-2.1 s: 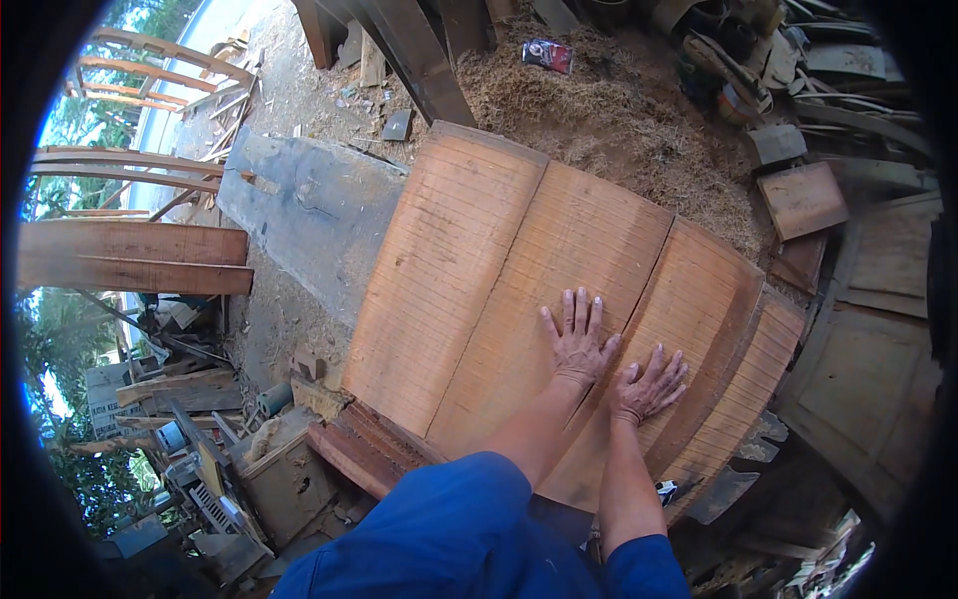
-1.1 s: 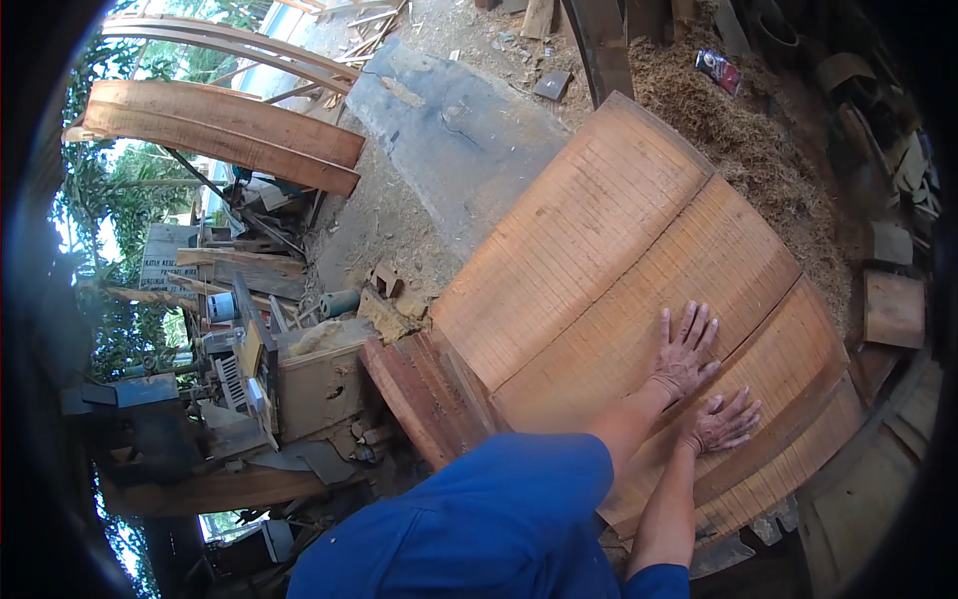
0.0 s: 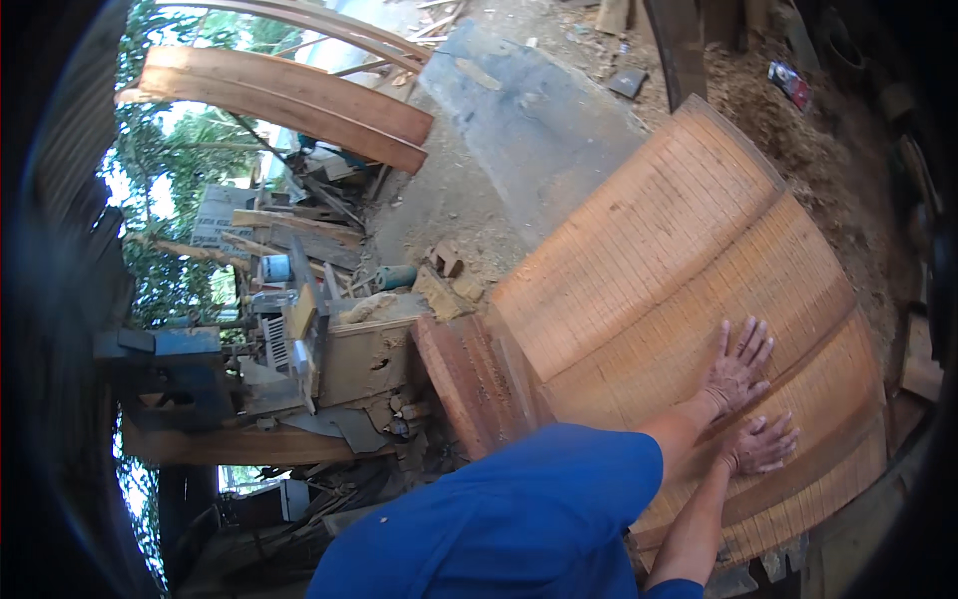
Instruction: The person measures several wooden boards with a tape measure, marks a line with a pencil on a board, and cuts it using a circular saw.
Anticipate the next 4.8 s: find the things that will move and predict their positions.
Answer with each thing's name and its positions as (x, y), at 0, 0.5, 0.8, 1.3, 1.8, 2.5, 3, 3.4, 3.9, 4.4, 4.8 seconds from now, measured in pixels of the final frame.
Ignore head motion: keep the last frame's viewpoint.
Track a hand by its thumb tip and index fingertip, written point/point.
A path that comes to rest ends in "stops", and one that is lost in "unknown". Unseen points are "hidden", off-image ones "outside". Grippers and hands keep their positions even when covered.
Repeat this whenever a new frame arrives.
left hand: (767, 384)/(770, 335) (763, 382)/(767, 333) (763, 386)/(768, 336) (758, 381)/(761, 336) (748, 379)/(752, 331) unknown
right hand: (766, 417)/(791, 413) (767, 415)/(792, 412) (769, 418)/(792, 415) (761, 418)/(786, 416) (747, 414)/(778, 412) (746, 405)/(774, 402) (748, 407)/(774, 404) (754, 397)/(778, 391) (759, 382)/(788, 385) (758, 381)/(786, 386) (752, 392)/(780, 396)

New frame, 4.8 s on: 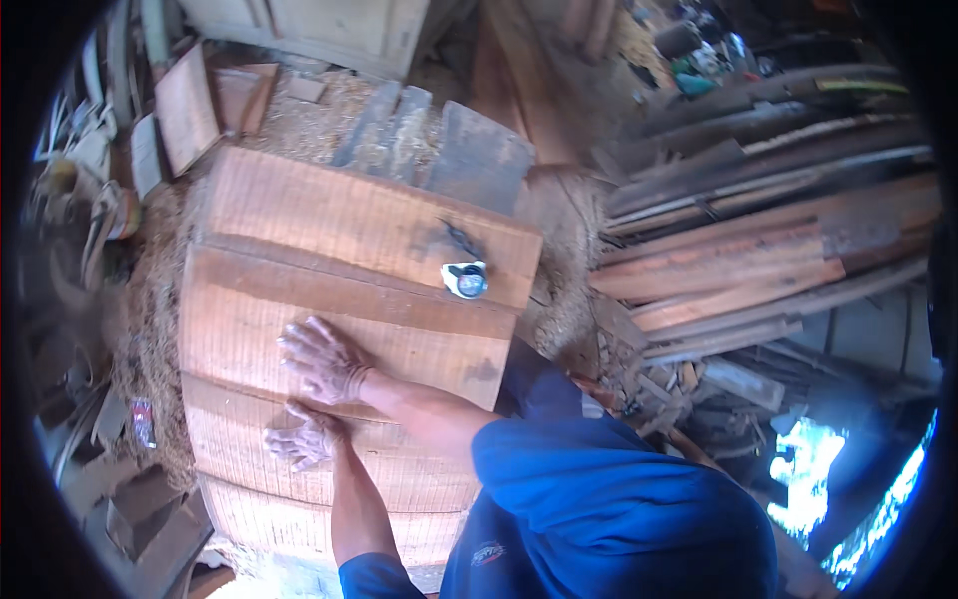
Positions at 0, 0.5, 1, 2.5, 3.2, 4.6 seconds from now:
left hand: (290, 402)/(265, 434) (296, 398)/(267, 431) (299, 400)/(271, 433) (292, 408)/(267, 434) (280, 409)/(259, 432) (498, 354)/(483, 354)
right hand: (305, 391)/(283, 359) (402, 197)/(415, 168) (402, 201)/(420, 175) (338, 267)/(326, 233) (326, 271)/(318, 234) (684, 374)/(680, 372)

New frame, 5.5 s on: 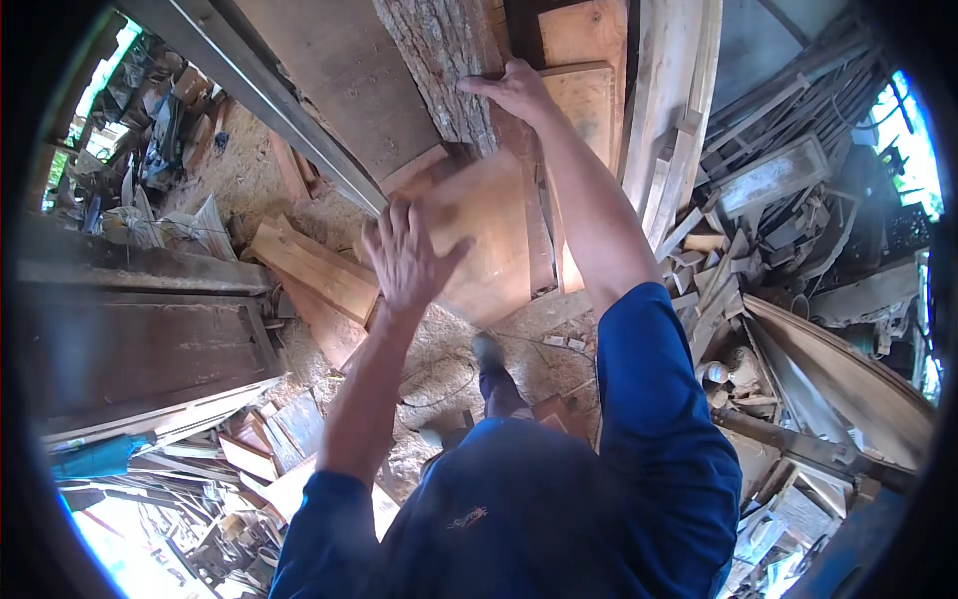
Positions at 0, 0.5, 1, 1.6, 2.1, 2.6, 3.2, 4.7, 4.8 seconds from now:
long bark-edged timber: (452, 63) (445, 117) (590, 81) (587, 98) (608, 105) (603, 95) (646, 101) (516, 309) (436, 409)
short wide orange-brown plank: (467, 237) (455, 376) (445, 393) (445, 386) (435, 385) (428, 369) (434, 257) stops
left hand: (457, 244)/(414, 201) (429, 419)/(400, 402) (418, 439)/(382, 426) (422, 431)/(384, 418) (406, 430)/(376, 416) (406, 408)/(373, 389) (388, 267)/(360, 238) (474, 317)/(459, 281) (478, 330)/(449, 291)
right hand: (455, 91)/(495, 59) (466, 116)/(477, 93) (608, 133)/(601, 125) (606, 152)/(597, 146) (605, 166)/(602, 154) (600, 163)/(599, 162) (617, 184)/(619, 167) (483, 162)/(508, 117) (353, 208)/(364, 119)

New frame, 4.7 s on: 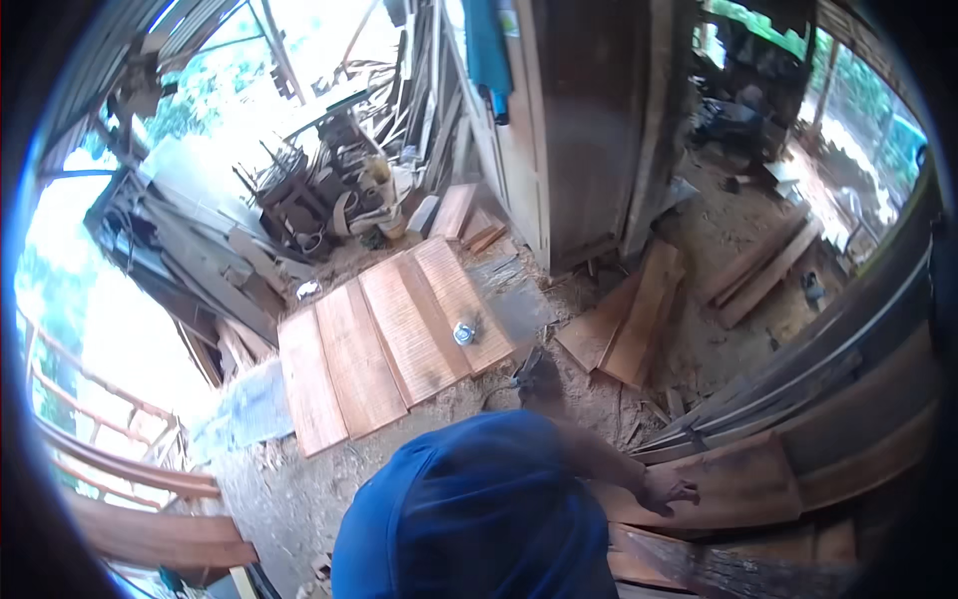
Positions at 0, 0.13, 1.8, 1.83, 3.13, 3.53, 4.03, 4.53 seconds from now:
white and black tape measure: (465, 334) (465, 334) (465, 334) (465, 334) hidden (458, 342) (431, 374) (428, 375)
long bark-edged timber: (733, 569) (739, 554) (417, 406) (417, 405) (418, 384) (422, 377) stops
left hand: (669, 517)/(699, 504) (662, 524)/(693, 498) (326, 400)/(322, 387) (333, 399)/(327, 386) (349, 397)/(366, 417) (401, 369)/(405, 375) (429, 372)/(440, 383) (437, 390)/(434, 395)
right hand: (809, 532)/(825, 537) (834, 511)/(859, 515) (378, 376)/(379, 372) (378, 375)/(379, 370) (424, 325)/(424, 317) (459, 358)/(469, 341) (430, 390)/(440, 386) (468, 356)/(472, 356)

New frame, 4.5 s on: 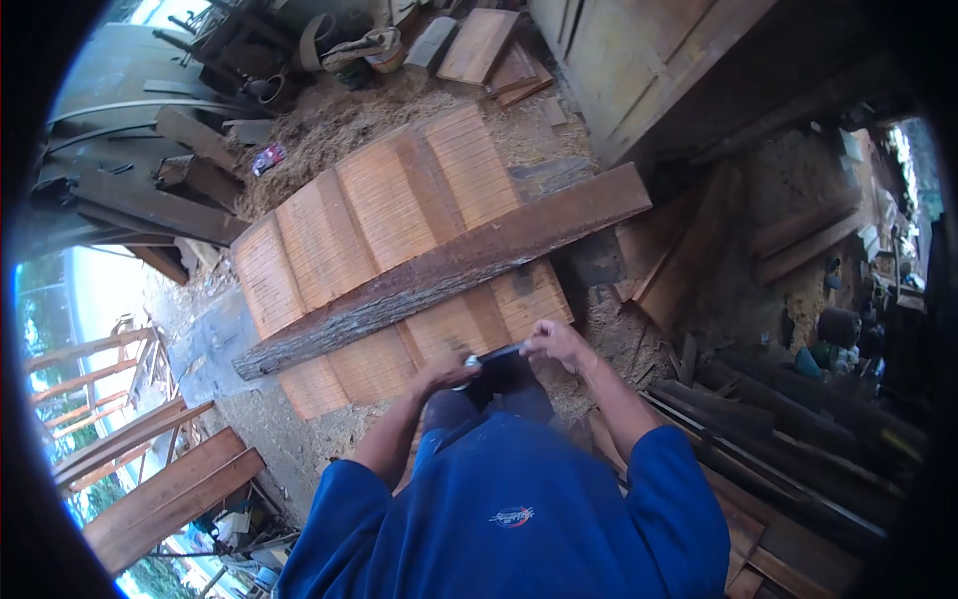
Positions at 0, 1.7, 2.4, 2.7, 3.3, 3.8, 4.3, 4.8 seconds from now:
white and black tape measure: (472, 365) (392, 288) (392, 288) (381, 292) stops
orange pencil: hidden (372, 340) (433, 288) (427, 309) (439, 340) (414, 288) (459, 334) (418, 291)
left hand: (477, 371)/(468, 364) (410, 280)/(400, 290) (408, 279)/(400, 290) (397, 284)/(390, 294) (396, 281)/(387, 290) (395, 280)/(388, 289) (400, 289)/(396, 299) (396, 282)/(391, 293)
right hand: (529, 339)/(532, 335) (388, 364)/(379, 319) (441, 314)/(440, 292) (423, 333)/(422, 318) (439, 351)/(443, 345) (421, 306)/(420, 286) (460, 344)/(463, 328) (427, 313)/(422, 290)

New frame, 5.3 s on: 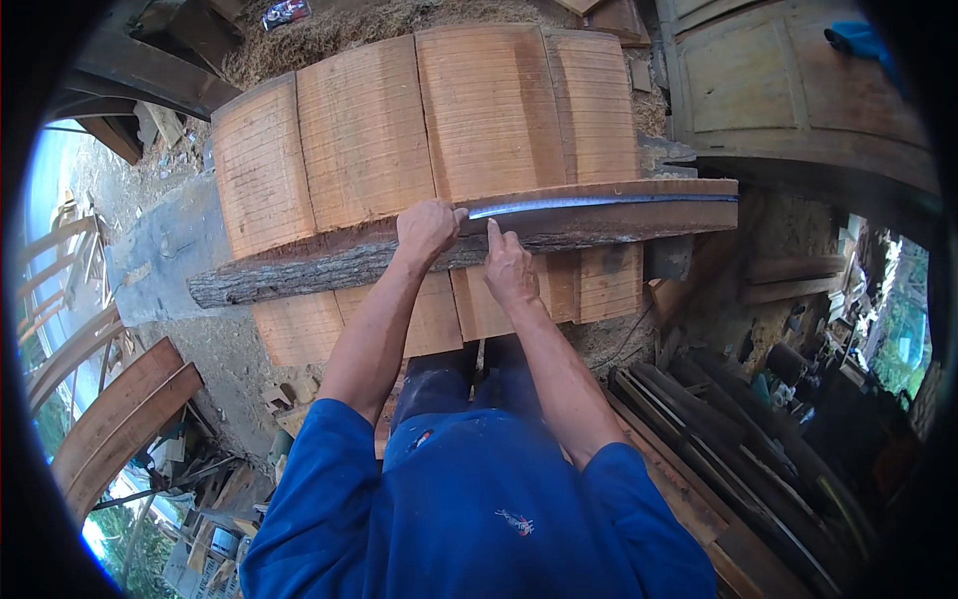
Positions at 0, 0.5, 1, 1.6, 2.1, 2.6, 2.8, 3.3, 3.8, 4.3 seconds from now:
white and black tape measure: (449, 219) (423, 218) (419, 243) (430, 242) (441, 236) (453, 224) (453, 225) (449, 218) (460, 342) (365, 391)
orange pencil: (491, 223) (488, 226) (502, 293) (527, 320) (524, 322) (514, 322) (506, 279) (488, 229) (577, 302) (549, 281)
left hand: (468, 208)/(451, 216) (475, 179)/(451, 200) (464, 212)/(444, 229) (467, 215)/(448, 231) (470, 216)/(454, 225) (470, 221)/(448, 227) (470, 220)/(448, 226) (468, 212)/(448, 219) (458, 306)/(469, 321) (342, 369)/(359, 374)
right hand: (496, 245)/(497, 222) (494, 252)/(495, 226) (510, 322)/(511, 290) (531, 349)/(533, 323) (525, 352)/(529, 322) (523, 349)/(521, 319) (513, 309)/(514, 280) (498, 259)/(499, 233) (568, 322)/(569, 305) (561, 302)/(551, 290)

